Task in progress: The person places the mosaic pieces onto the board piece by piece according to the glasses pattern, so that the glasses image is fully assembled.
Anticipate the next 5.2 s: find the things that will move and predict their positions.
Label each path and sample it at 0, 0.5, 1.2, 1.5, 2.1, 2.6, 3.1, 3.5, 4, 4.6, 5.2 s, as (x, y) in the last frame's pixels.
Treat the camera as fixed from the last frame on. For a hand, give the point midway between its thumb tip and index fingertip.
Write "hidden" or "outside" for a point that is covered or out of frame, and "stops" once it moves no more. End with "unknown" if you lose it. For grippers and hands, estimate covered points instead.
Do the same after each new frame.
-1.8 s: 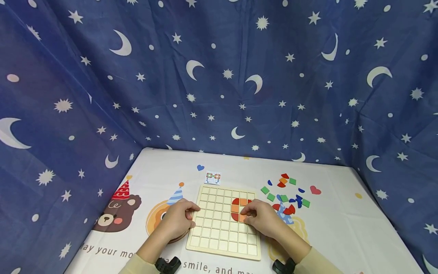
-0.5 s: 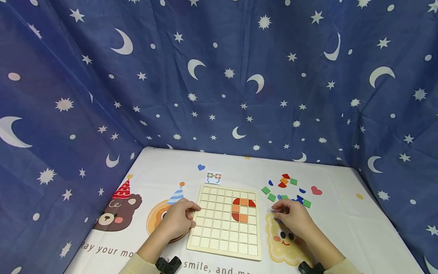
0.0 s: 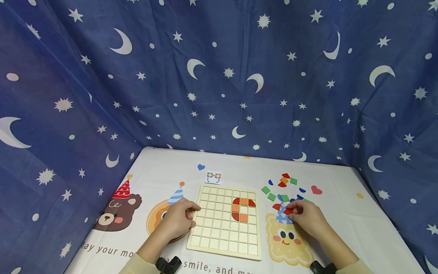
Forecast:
red quarter-circle mosaic piece: (288, 212) (288, 211) (276, 215) (264, 217) (251, 218) stops
right hand: (287, 212) (286, 212) (275, 213) (264, 215) (252, 216) (252, 218) (257, 214) (274, 197) (284, 182) (283, 180) (283, 184)

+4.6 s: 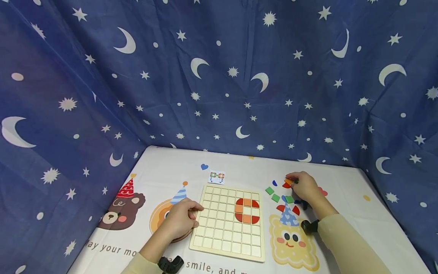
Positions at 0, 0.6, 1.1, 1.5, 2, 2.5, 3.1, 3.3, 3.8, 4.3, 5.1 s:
orange square mosaic piece: (288, 182) (289, 185) (289, 189) (285, 190) (271, 200) (260, 208) (256, 212) stops
right hand: (288, 181) (287, 185) (290, 188) (285, 189) (272, 198) (262, 207) (258, 210) (257, 211) (258, 211) (273, 206) (297, 201)

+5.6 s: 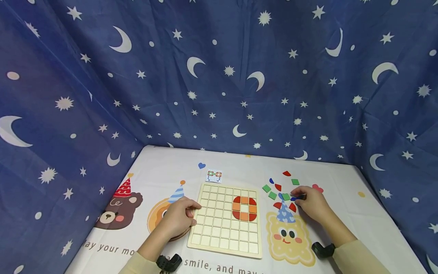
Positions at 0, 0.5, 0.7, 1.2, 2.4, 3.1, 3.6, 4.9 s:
blue semicircle mosaic piece: (293, 199) (292, 199) (292, 199) (289, 198) (255, 222) (254, 226) (254, 228) hidden
right hand: (293, 198) (292, 201) (292, 201) (288, 196) (255, 220) (253, 226) stops

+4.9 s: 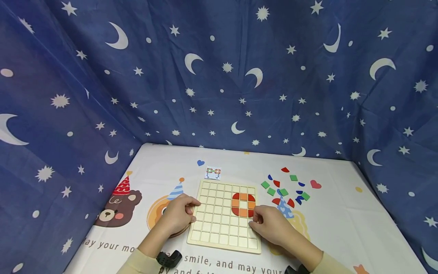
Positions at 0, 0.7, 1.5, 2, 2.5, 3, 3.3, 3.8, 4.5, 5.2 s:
right hand: (251, 223) (251, 222) (251, 224) (251, 223) (252, 222) (250, 223) (251, 224) (266, 216) (298, 202) (296, 203)

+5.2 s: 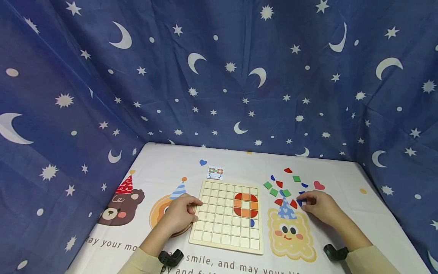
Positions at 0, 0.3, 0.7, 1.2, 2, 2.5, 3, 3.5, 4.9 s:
blue semicircle mosaic piece: (300, 203) (300, 203) (294, 206) (271, 218) (255, 230) (253, 232) stops
right hand: (299, 204) (298, 204) (291, 207) (269, 220) (251, 233) (253, 235) (253, 235) (268, 221) (302, 204)

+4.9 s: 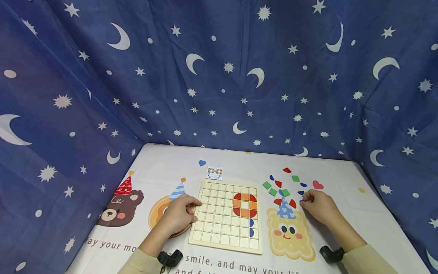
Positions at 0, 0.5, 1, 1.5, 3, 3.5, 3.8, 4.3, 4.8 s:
blue semicircle mosaic piece: (302, 202) (303, 204) (301, 205) (299, 207) (255, 230) (245, 239) stops
right hand: (301, 203) (302, 202) (301, 206) (299, 209) (255, 229) (244, 240) stops

